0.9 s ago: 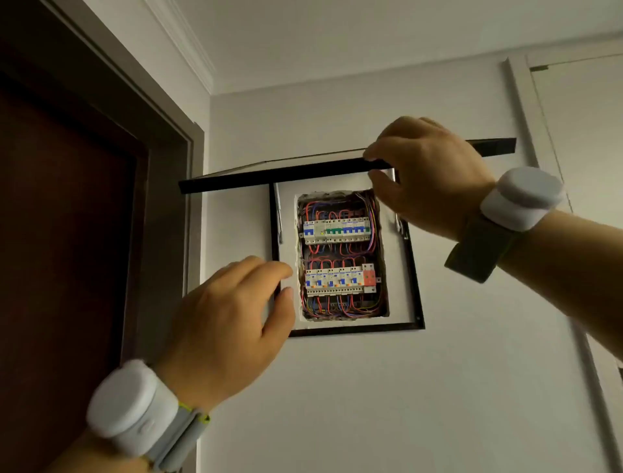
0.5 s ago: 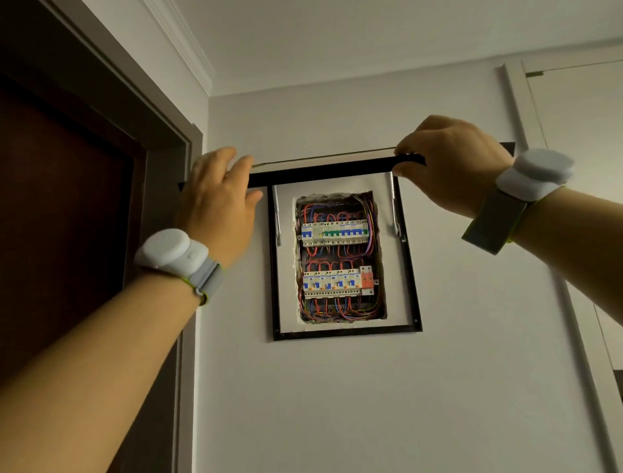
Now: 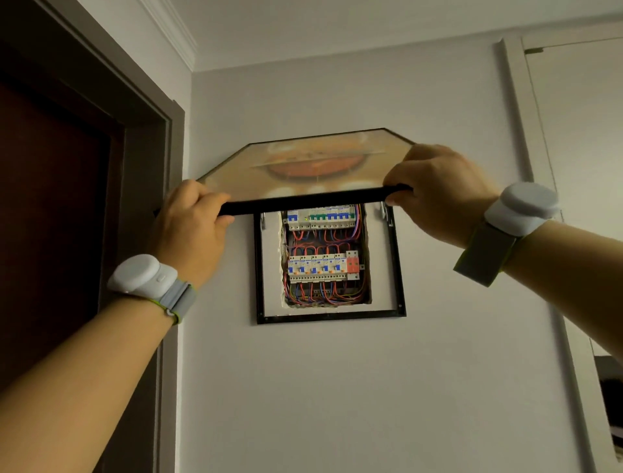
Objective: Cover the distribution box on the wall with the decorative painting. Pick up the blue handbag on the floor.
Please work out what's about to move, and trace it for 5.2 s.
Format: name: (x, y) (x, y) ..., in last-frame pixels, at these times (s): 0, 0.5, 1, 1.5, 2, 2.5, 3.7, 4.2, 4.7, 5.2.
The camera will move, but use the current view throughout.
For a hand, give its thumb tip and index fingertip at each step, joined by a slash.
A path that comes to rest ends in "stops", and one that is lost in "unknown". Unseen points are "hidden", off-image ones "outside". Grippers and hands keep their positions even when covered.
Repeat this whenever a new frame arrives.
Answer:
framed orange deer painting: (316, 164) (338, 205) (322, 233) (319, 237) (318, 240) (330, 265) hidden hidden hidden hidden
left hand: (223, 217)/(221, 199) (254, 297)/(251, 296) (273, 339)/(274, 333) (281, 334)/(283, 329) (289, 331)/(285, 328) (318, 384)/(314, 380) outside outside outside outside
right hand: (388, 189)/(385, 183) (380, 287)/(380, 279) (368, 322)/(368, 315) (364, 320)/(364, 315) (359, 324)/(361, 315) (357, 377)/(355, 368) outside outside outside outside

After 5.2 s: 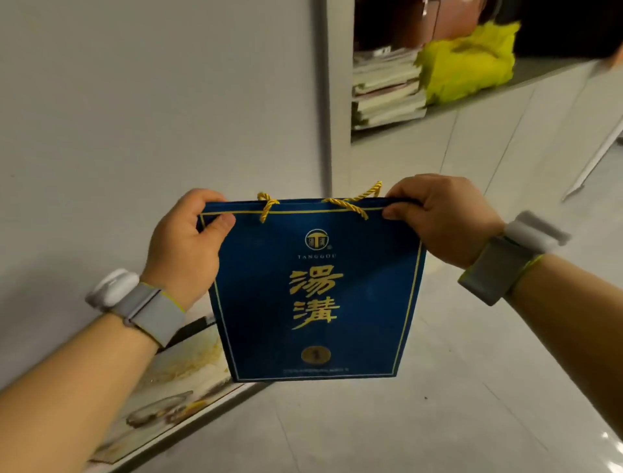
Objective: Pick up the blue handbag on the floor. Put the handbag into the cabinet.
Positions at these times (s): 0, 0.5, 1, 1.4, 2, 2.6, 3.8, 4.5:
blue paper gift bag with gold rope handles: (315, 293) outside outside outside outside outside stops
left hand: (229, 216)/(231, 209) outside outside outside outside outside outside outside
right hand: (386, 206)/(379, 203) outside outside outside outside outside outside outside

